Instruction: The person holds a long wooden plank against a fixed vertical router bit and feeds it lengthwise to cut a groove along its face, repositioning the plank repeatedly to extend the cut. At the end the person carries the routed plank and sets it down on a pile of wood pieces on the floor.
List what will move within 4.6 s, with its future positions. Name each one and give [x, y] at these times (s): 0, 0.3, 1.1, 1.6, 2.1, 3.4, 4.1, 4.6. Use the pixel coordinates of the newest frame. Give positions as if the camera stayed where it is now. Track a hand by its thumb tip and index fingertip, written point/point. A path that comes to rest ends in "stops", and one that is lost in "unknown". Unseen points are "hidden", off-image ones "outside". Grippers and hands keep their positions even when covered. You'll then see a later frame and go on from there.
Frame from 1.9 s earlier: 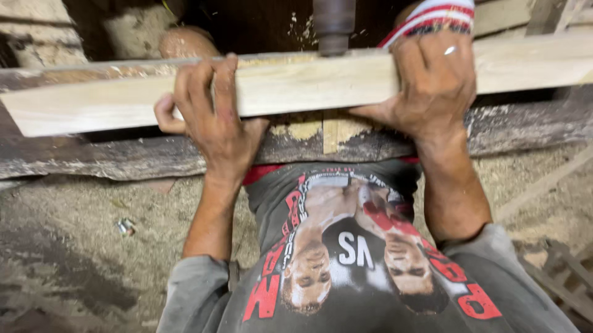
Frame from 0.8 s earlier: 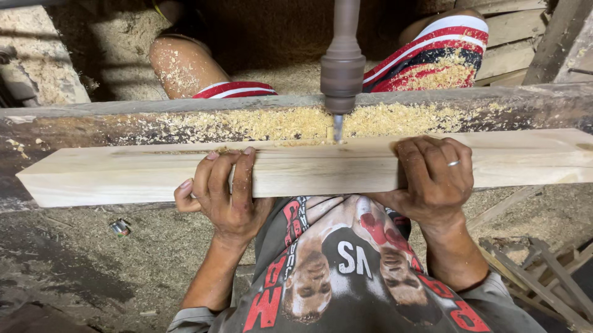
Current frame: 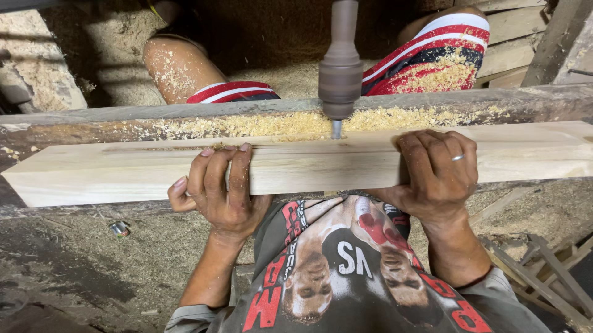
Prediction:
long pale wooden plank: [310, 165] [321, 164] [284, 144] [274, 137] [329, 156] [307, 165] [366, 151] [353, 154]
left hand: [266, 168]/[248, 149] [277, 171]/[259, 149] [292, 154]/[251, 115] [310, 166]/[281, 112] [333, 172]/[306, 132] [274, 181]/[236, 147] [335, 171]/[295, 132] [306, 179]/[261, 138]
right hand: [355, 176]/[403, 143] [364, 176]/[411, 144] [362, 191]/[401, 149] [368, 202]/[407, 168] [401, 202]/[436, 158] [390, 181]/[409, 132] [433, 165]/[471, 126] [402, 174]/[440, 129]

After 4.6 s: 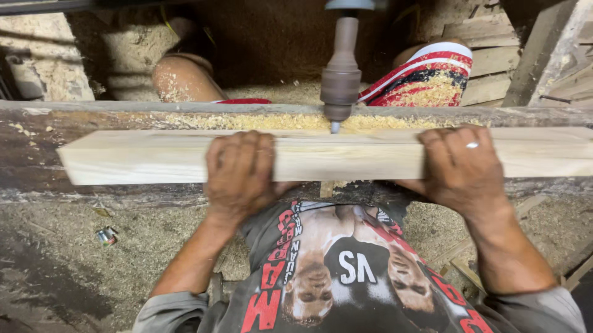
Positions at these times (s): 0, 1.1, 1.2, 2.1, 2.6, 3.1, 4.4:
long pale wooden plank: [347, 155] [313, 152] [314, 152] [377, 151] [331, 149] [308, 147] [334, 179]
left hand: [303, 176]/[263, 135] [274, 174]/[223, 126] [265, 171]/[213, 125] [336, 171]/[291, 127] [298, 168]/[242, 121] [283, 170]/[229, 116] [269, 195]/[216, 149]
right hand: [392, 179]/[427, 137] [354, 175]/[386, 132] [350, 175]/[385, 133] [403, 175]/[450, 130] [361, 177]/[398, 134] [350, 173]/[388, 128] [371, 201]/[415, 155]

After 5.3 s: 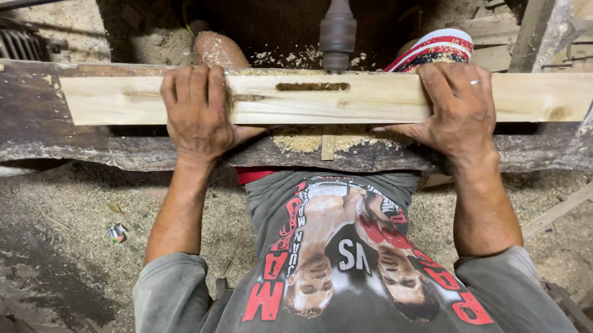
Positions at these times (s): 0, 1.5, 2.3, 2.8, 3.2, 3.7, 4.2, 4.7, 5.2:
long pale wooden plank: [329, 99] [389, 102] [300, 148] [198, 145] [183, 149] [176, 126] [164, 106] [171, 100] [171, 102]
left hand: [270, 126]/[215, 70] [330, 132]/[279, 67] [240, 164]/[206, 99] [296, 185]/[264, 127] [307, 163]/[280, 114] [294, 159]/[270, 101] [287, 143]/[281, 100] [289, 132]/[259, 106] [280, 126]/[266, 110]
right hand: [381, 129]/[423, 75] [415, 132]/[458, 72] [337, 180]/[371, 123] [374, 162]/[425, 116] [353, 174]/[402, 123] [396, 139]/[407, 120] [414, 118]/[407, 117] [414, 115]/[408, 113] [418, 111]/[411, 113]

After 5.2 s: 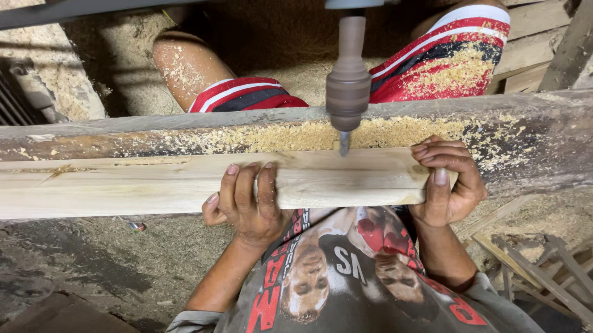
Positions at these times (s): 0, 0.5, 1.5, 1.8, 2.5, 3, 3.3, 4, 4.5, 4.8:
long pale wooden plank: [167, 185] [167, 185] [172, 183] [173, 190] [176, 180] [161, 196] [163, 192] [160, 188] [161, 188] [163, 184]
left hand: [286, 179]/[270, 166] [287, 183]/[269, 164] [295, 175]/[264, 152] [291, 191]/[265, 167] [299, 174]/[264, 151] [293, 189]/[266, 166] [291, 184]/[278, 165] [302, 184]/[277, 162] [295, 183]/[278, 160] [297, 180]/[276, 157]
right hand: [440, 170]/[431, 163] [441, 168]/[432, 158] [441, 159]/[435, 146] [433, 178]/[426, 166] [445, 154]/[437, 139] [426, 183]/[421, 170] [424, 177]/[420, 166] [427, 170]/[422, 161] [428, 167]/[421, 157] [429, 163]/[423, 153]

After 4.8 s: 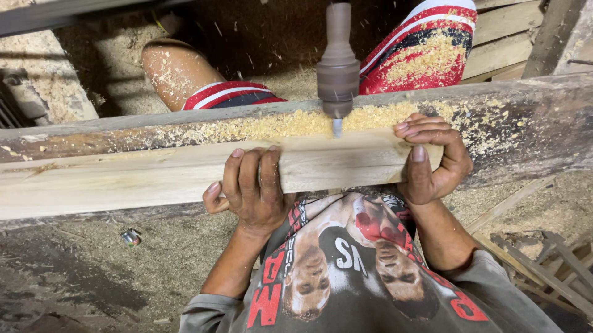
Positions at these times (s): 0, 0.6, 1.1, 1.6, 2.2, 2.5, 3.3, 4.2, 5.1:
long pale wooden plank: [159, 176] [161, 172] [150, 188] [154, 179] [154, 179] [154, 177] [152, 182] [147, 182] [148, 178]
left hand: [293, 171]/[272, 149] [291, 161]/[268, 140] [285, 177]/[267, 161] [287, 171]/[267, 158] [293, 175]/[266, 153] [283, 167]/[265, 151] [283, 167]/[269, 153] [294, 172]/[281, 152] [300, 169]/[281, 148]
right hand: [421, 145]/[415, 137] [421, 136]/[418, 127] [409, 164]/[405, 154] [409, 154]/[405, 146] [412, 150]/[406, 143] [412, 147]/[408, 140] [411, 154]/[406, 144] [401, 155]/[398, 147] [403, 145]/[400, 140]

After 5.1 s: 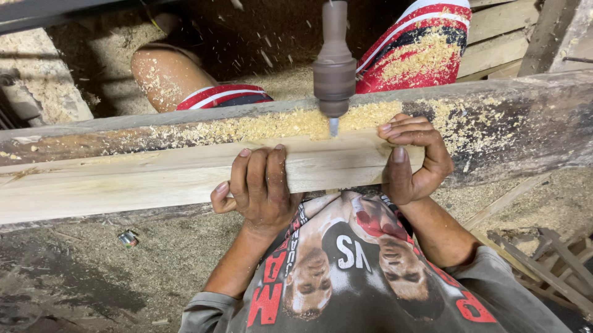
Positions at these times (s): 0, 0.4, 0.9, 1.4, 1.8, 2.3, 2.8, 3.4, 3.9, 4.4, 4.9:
long pale wooden plank: [144, 179] [146, 172] [141, 185] [134, 187] [134, 182] [134, 181] [139, 177] [133, 179] [125, 196] [127, 187] [129, 187]
left hand: [298, 169]/[278, 148] [303, 167]/[278, 139] [292, 174]/[277, 155] [289, 181]/[275, 158] [286, 172]/[274, 154] [283, 169]/[273, 152] [291, 170]/[273, 145] [285, 170]/[271, 149] [293, 184]/[282, 158] [288, 177]/[285, 152] [286, 175]/[285, 152]
right hand: [400, 144]/[397, 139] [407, 133]/[399, 126] [396, 160]/[393, 149] [392, 163]/[389, 155] [390, 155]/[389, 147] [394, 152]/[391, 144] [396, 143]/[392, 136] [391, 150]/[389, 138] [380, 165]/[378, 154] [383, 156]/[381, 147] [384, 153]/[381, 142]

